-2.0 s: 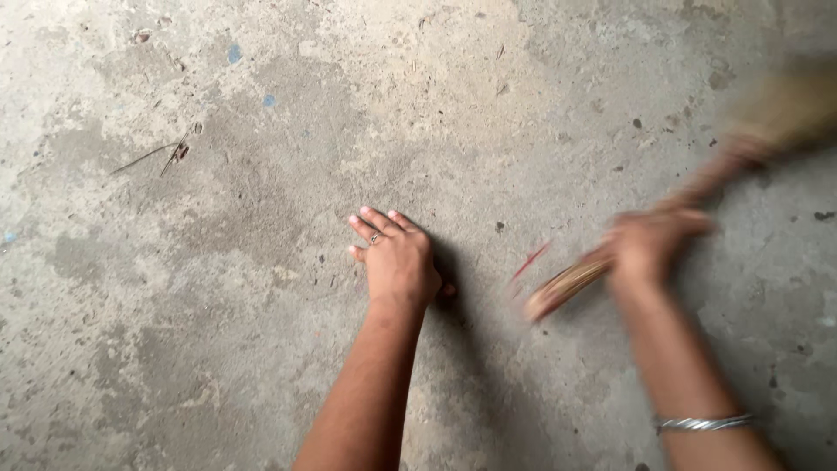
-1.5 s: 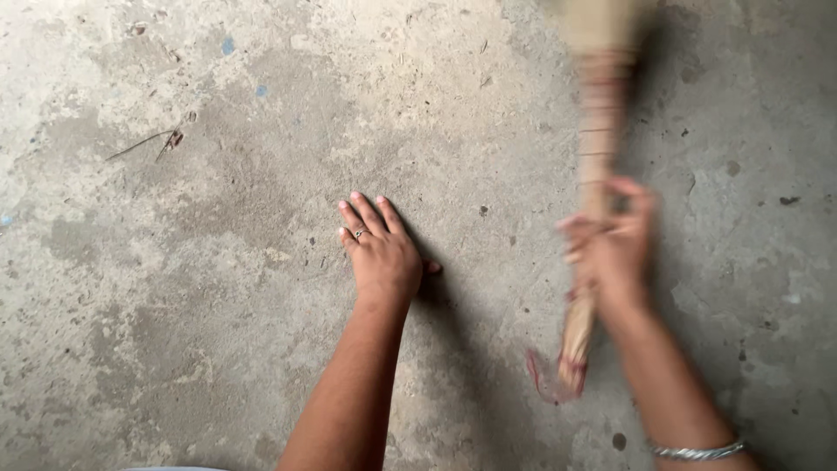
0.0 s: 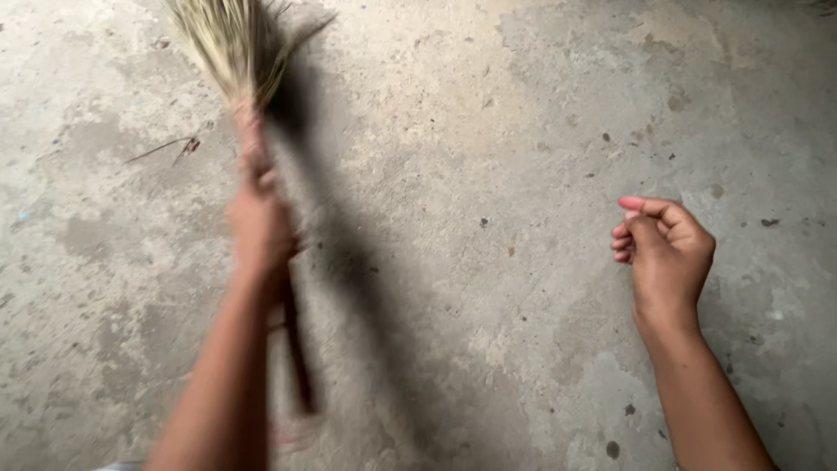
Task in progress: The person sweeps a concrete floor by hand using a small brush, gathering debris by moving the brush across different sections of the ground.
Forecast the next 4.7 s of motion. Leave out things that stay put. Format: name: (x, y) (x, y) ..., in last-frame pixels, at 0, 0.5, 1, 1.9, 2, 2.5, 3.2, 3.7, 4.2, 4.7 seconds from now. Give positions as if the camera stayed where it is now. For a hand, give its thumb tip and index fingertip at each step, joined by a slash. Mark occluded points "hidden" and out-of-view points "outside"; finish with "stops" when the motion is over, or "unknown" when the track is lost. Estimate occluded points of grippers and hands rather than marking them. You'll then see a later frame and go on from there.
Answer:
straw hand broom with red binding: (254, 150) (377, 184) (423, 247) (307, 159) (339, 139) (416, 181) (452, 184) (629, 257) (443, 139) (381, 165)
left hand: (276, 180)/(278, 180) (362, 228)/(359, 193) (378, 257)/(410, 243) (307, 208)/(301, 168) (332, 198)/(326, 149) (396, 236)/(406, 182) (433, 234)/(439, 195) (558, 294)/(567, 265) (437, 204)/(433, 165) (371, 220)/(369, 177)
right hand: (633, 214)/(621, 203) (608, 223)/(596, 212) (548, 221)/(539, 210) (564, 251)/(588, 222) (542, 251)/(567, 209) (524, 254)/(545, 214) stops

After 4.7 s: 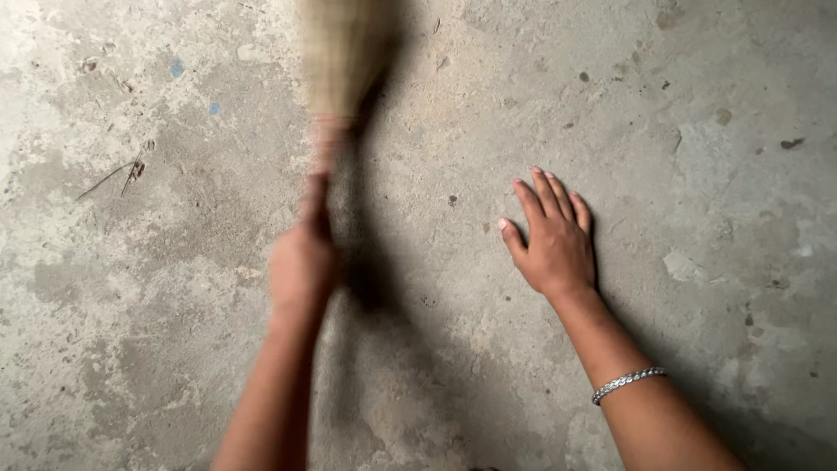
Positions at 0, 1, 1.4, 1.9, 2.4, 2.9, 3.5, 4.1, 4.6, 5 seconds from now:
straw hand broom with red binding: (324, 154) (461, 147) (415, 201) (584, 276) (280, 148) (454, 182) (638, 226) (480, 127) (267, 157) (686, 218)
left hand: (325, 216)/(316, 170) (438, 241)/(447, 166) (383, 264)/(378, 223) (550, 297)/(598, 259) (294, 216)/(274, 166) (430, 251)/(424, 260) (572, 256)/(579, 218) (475, 216)/(468, 200) (292, 221)/(275, 187) (603, 245)/(611, 190)
right hand: (506, 223)/(520, 182) (610, 125)/(595, 109) (671, 171)/(662, 160) (672, 165)/(672, 148) (549, 203)/(585, 171) (554, 207)/(579, 178) (523, 241)/(557, 190) (532, 229)/(557, 191) stops

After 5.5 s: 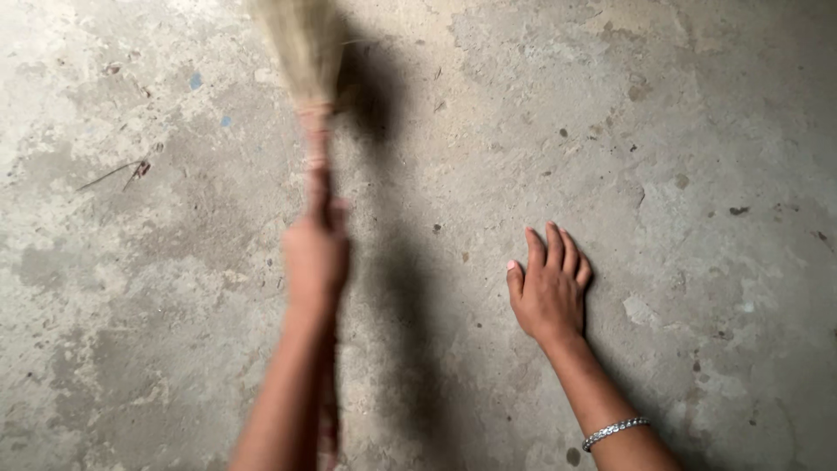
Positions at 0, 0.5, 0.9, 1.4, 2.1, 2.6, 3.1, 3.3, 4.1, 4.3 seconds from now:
straw hand broom with red binding: (316, 144) (437, 193) (530, 190) (345, 179) (370, 174) (589, 234) (526, 164) (619, 259) (614, 258) (394, 165)
left hand: (338, 209)/(318, 166) (417, 245)/(407, 262) (492, 272)/(495, 264) (355, 240)/(340, 193) (373, 234)/(361, 190) (553, 272)/(571, 232) (513, 235)/(500, 241) (576, 280)/(577, 245) (591, 271)/(560, 236) (376, 231)/(380, 172)

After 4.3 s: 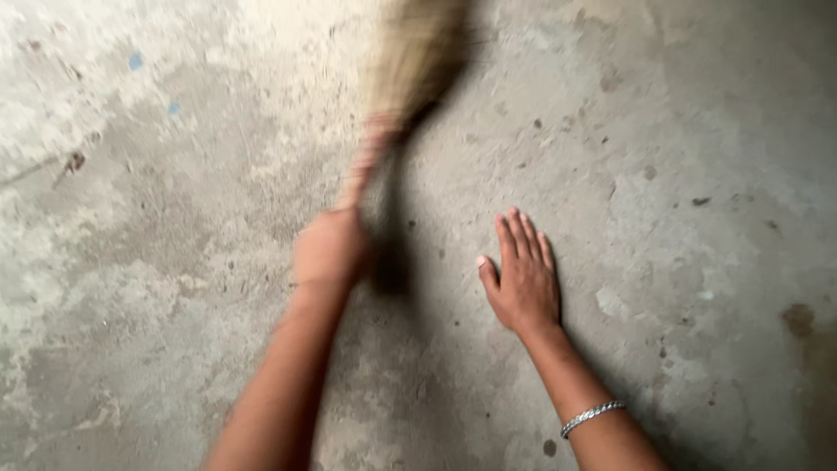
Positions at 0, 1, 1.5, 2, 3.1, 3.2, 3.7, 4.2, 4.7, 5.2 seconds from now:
straw hand broom with red binding: (369, 157) (373, 208) (554, 85) (509, 200) (535, 187) (540, 182) (541, 185) (540, 188) (540, 189) (619, 214)
left hand: (350, 228)/(353, 164) (365, 260)/(326, 203) (369, 256)/(337, 219) (370, 263)/(342, 215) (369, 235)/(388, 191) (367, 240)/(385, 190) (372, 240)/(389, 191) (378, 234)/(394, 191) (379, 223)/(388, 191) (375, 230)/(387, 192)
right hand: (481, 257)/(504, 214) (413, 297)/(412, 223) (519, 184)/(568, 110) (479, 288)/(532, 231) (531, 260)/(561, 211) (533, 261)/(560, 213) (538, 264)/(563, 220) (538, 266)/(566, 218) (537, 267)/(569, 217) (572, 250)/(639, 210)

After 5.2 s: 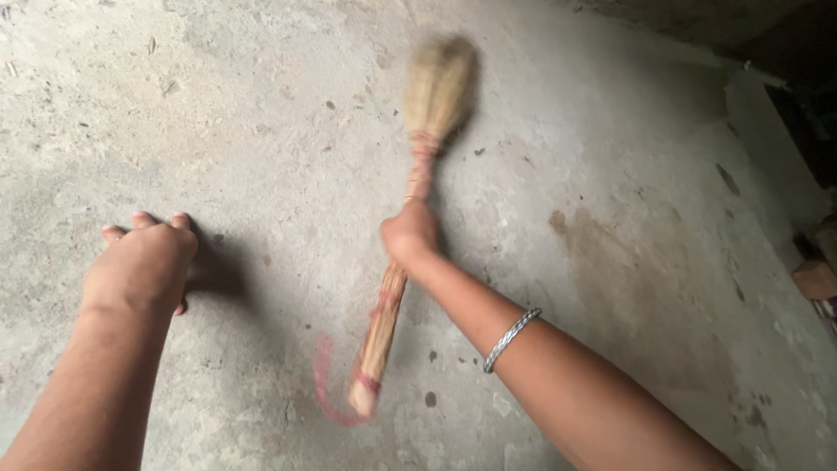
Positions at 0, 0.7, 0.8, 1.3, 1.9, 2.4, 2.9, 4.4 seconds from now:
straw hand broom with red binding: (420, 177) (405, 132) (442, 147) (256, 197) (375, 160) (406, 126) (174, 214) (168, 225)
left hand: (172, 264)/(174, 215) (166, 289)/(175, 213) (164, 288)/(172, 214) (171, 294)/(172, 211) (161, 254)/(145, 222) (125, 285)/(133, 264) (168, 307)/(169, 217) (209, 328)/(123, 225)
right hand: (393, 220)/(434, 170) (396, 221)/(426, 154) (412, 200)/(451, 157) (308, 297)/(295, 204) (352, 228)/(382, 178) (383, 210)/(414, 162) (255, 300)/(232, 229) (267, 297)/(231, 231)

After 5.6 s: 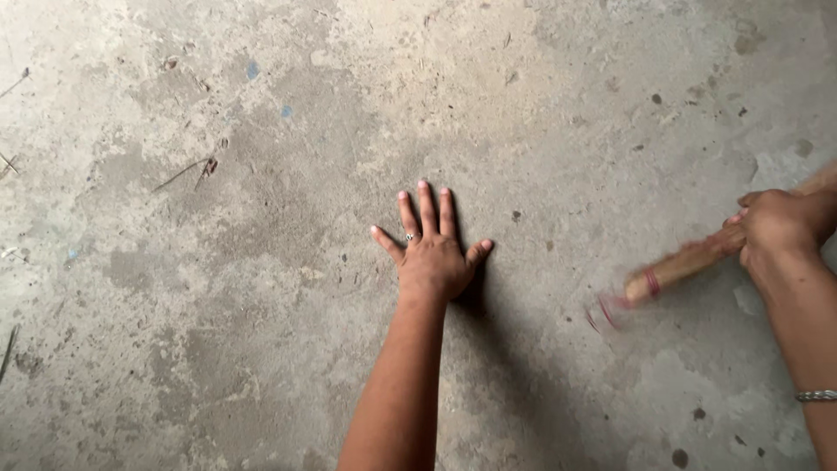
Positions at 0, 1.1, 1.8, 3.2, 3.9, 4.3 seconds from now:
straw hand broom with red binding: (817, 190) (485, 179) (490, 178) (684, 132) (754, 146) (519, 158)
left hand: (490, 242)/(441, 194) (476, 231)/(437, 189) (471, 234)/(440, 189) (472, 234)/(438, 192) (471, 229)/(437, 189) (454, 217)/(426, 189)
right hand: (731, 215)/(820, 160) (532, 271)/(527, 191) (526, 270)/(519, 194) (634, 206)/(681, 149) (666, 205)/(725, 148) (549, 269)/(571, 168)

